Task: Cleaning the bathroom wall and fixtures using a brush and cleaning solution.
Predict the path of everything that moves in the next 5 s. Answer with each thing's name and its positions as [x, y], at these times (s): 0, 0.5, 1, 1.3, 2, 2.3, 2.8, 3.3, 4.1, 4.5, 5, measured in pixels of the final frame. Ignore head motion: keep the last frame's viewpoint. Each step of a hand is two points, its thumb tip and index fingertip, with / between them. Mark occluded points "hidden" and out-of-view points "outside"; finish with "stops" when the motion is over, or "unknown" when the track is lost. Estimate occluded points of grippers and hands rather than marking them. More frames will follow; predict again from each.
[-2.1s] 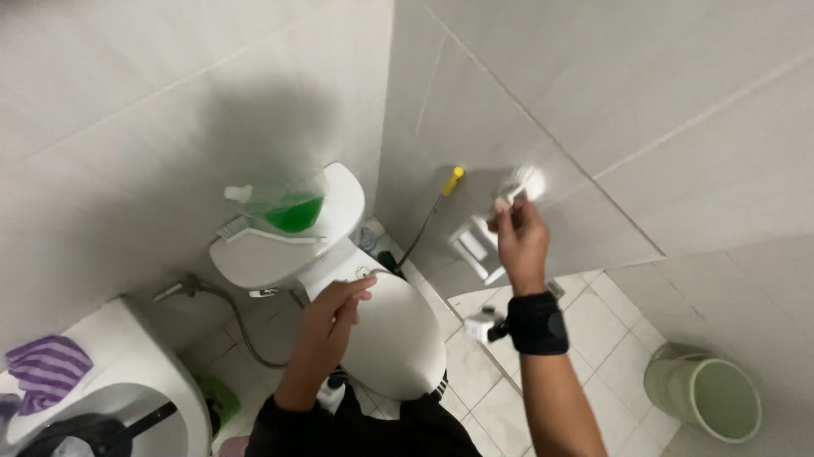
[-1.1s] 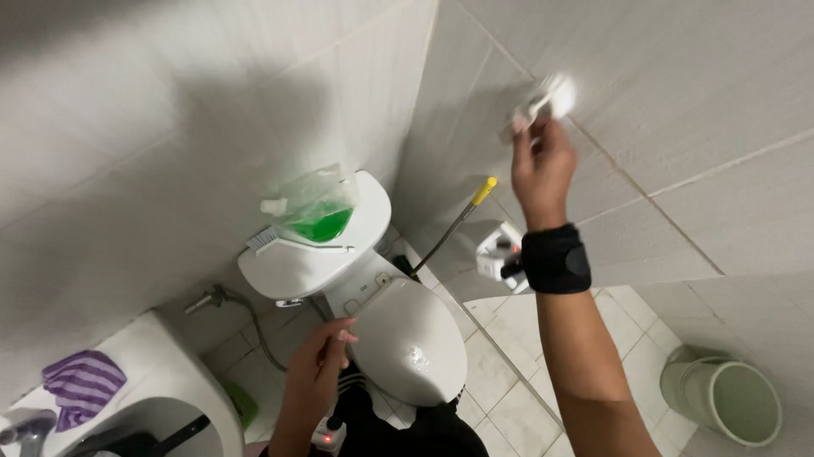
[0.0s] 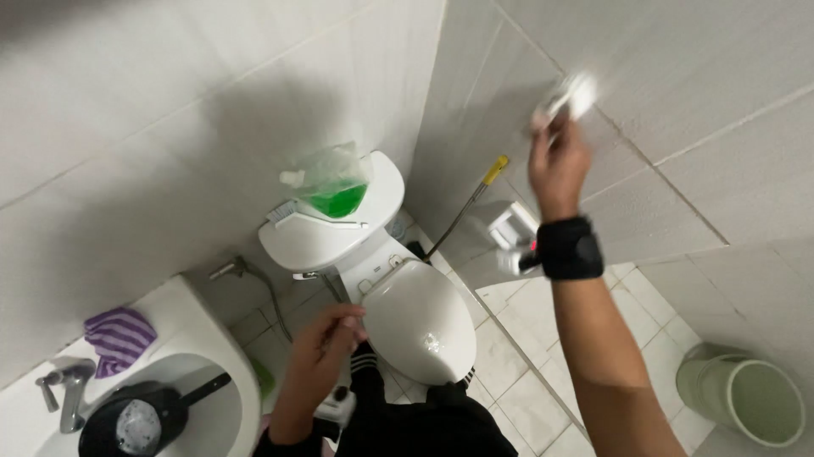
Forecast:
white scrub brush: [567, 98] [516, 168] [517, 181] [603, 122] [624, 109] [516, 197] [579, 211] [666, 211] [605, 249] [582, 196] [541, 166]
left hand: [350, 322]/[363, 316] [332, 333]/[346, 325] [351, 334]/[364, 326] [337, 347]/[351, 344] [342, 344]/[355, 339] [364, 345]/[375, 339] [376, 345]/[388, 335] [391, 342]/[402, 334] [379, 368]/[389, 352] [381, 369]/[391, 361] [353, 363]/[367, 357]
right hand: [541, 125]/[545, 122] [501, 185]/[512, 173] [500, 199]/[507, 197] [573, 148]/[573, 147] [602, 136]/[608, 128] [501, 214]/[507, 206] [555, 235]/[561, 224] [641, 239]/[641, 235] [590, 269]/[591, 270] [561, 217]/[562, 221] [524, 188]/[526, 180]

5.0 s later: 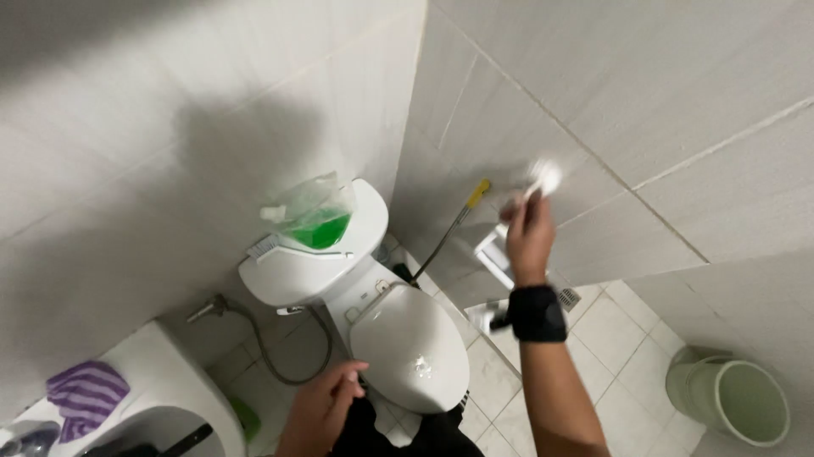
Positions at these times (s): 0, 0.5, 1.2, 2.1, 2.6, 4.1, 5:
white scrub brush: [537, 182] [503, 211] [534, 152] [546, 171] [524, 142] [547, 272] [631, 238]
left hand: [352, 375]/[366, 370] [347, 374]/[360, 370] [336, 375]/[349, 371] [387, 370]/[397, 363] [370, 375]/[382, 364] [421, 362]/[429, 352] [389, 348]/[395, 339]
right hand: [521, 203]/[523, 195] [492, 219]/[497, 215] [513, 171]/[516, 166] [528, 193]/[528, 191] [504, 162]/[508, 163] [536, 287]/[539, 288] [604, 262]/[604, 260]

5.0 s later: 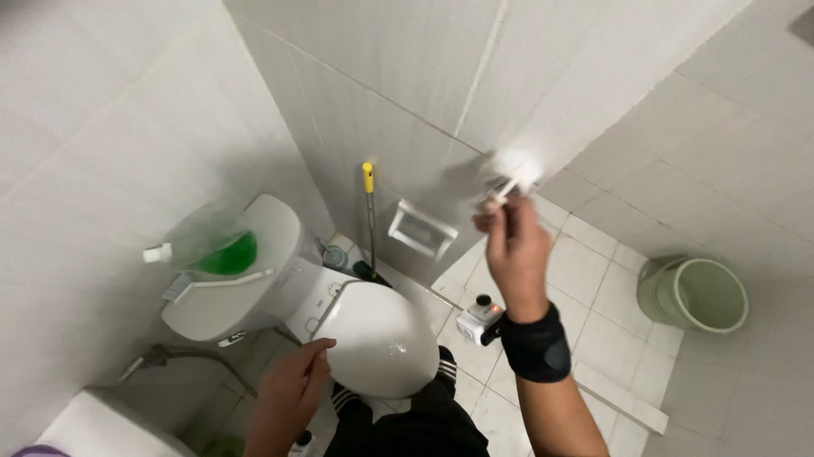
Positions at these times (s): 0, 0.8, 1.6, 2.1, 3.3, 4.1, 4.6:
white scrub brush: [510, 175] [428, 154] [378, 153] [411, 83] [408, 171] [538, 171] [519, 200]
left hand: [322, 357]/[330, 345] [312, 381]/[321, 363] [310, 390]/[325, 375] [283, 389]/[297, 376] [290, 385]/[297, 366] [379, 346]/[389, 331] [368, 367]/[375, 353]
right hand: [492, 207]/[494, 204] [418, 176]/[423, 171] [369, 170]/[379, 166] [400, 109]/[412, 110] [400, 191]/[404, 182] [527, 198]/[531, 189] [511, 226]/[512, 216]

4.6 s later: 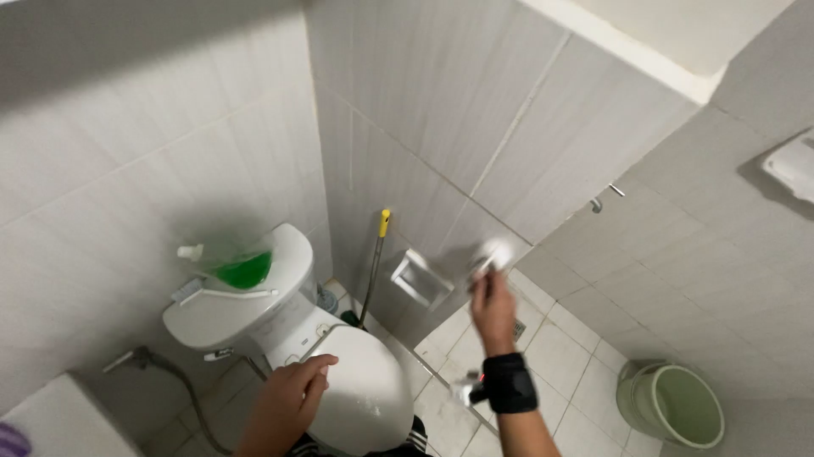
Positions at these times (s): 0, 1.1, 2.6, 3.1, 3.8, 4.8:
white scrub brush: [490, 258] [496, 309] [398, 311] [394, 313] [393, 319] [415, 345]
left hand: [323, 374]/[333, 363] [322, 371]/[333, 362] [369, 386]/[358, 379] [380, 380]/[356, 373] [370, 369]/[341, 353] [331, 363]/[301, 372]
right hand: [479, 278]/[482, 271] [485, 322]/[491, 314] [403, 296]/[404, 307] [402, 298]/[403, 308] [401, 301]/[403, 311] [419, 336]/[419, 338]

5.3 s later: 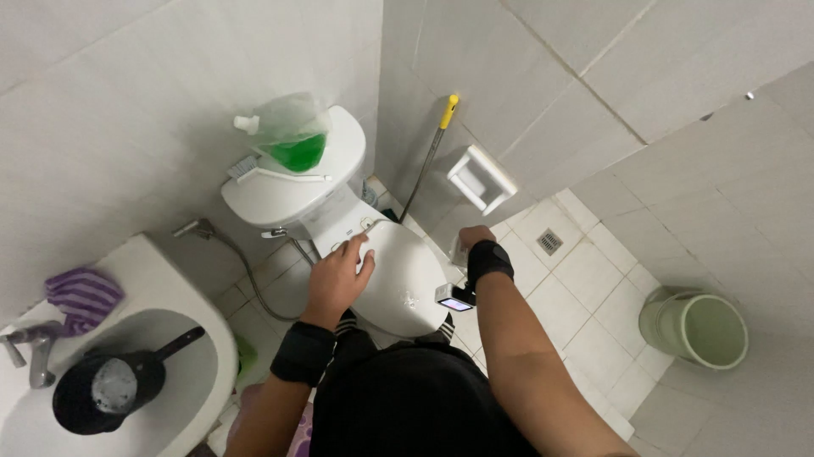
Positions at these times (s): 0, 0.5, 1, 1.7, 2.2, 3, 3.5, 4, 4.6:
white scrub brush: [459, 250] [459, 232] [431, 249] [371, 295] [267, 350] [114, 366] [171, 322] [173, 329] [156, 352]
left hand: [372, 253]/[365, 248] [341, 268]/[336, 268] [271, 345]/[270, 329] outside outside outside outside outside outside
right hand: [464, 248]/[466, 245] [462, 244]/[470, 233] [436, 265]/[442, 247] [377, 306]/[385, 296] [276, 373]/[281, 352] [112, 372]/[129, 357] [187, 334]/[188, 329] [180, 342]/[186, 333] [161, 352]/[159, 345]

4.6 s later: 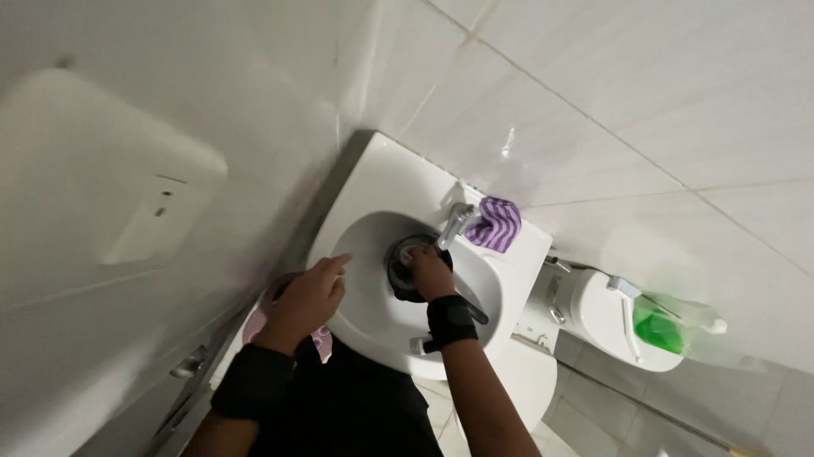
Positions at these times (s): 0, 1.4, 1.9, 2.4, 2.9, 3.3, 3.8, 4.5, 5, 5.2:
white scrub brush: [410, 256] [399, 303] [408, 306] [403, 308] [442, 325] [500, 414] outside [467, 454] outside outside
left hand: [342, 280]/[349, 255] [336, 350]/[361, 322] [338, 373]/[356, 350] [343, 359]/[356, 338] [439, 301]/[444, 296] [494, 342]/[492, 338] [528, 454]/[528, 442] outside outside outside
right hand: [415, 263]/[414, 255] [402, 324]/[411, 318] [403, 318]/[401, 316] [414, 320]/[405, 313] [444, 355]/[429, 339] [505, 450]/[501, 423] outside outside outside outside

